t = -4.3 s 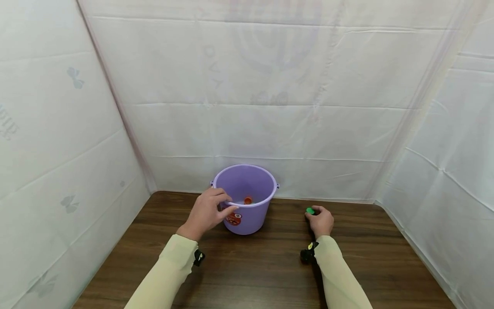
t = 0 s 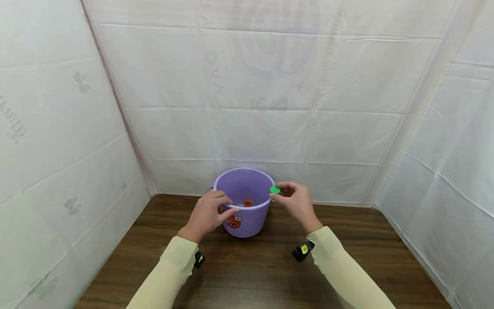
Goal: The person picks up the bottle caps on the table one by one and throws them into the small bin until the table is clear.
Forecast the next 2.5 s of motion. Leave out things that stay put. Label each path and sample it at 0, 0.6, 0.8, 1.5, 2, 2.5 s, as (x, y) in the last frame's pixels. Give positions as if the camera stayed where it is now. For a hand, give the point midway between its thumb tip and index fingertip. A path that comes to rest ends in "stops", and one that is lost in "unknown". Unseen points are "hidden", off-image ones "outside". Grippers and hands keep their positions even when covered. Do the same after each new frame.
green bottle cap: (275, 190) (266, 187) (264, 186) (261, 186) hidden hidden
right hand: (266, 192) (257, 189) (255, 188) (253, 188) (252, 183) unknown

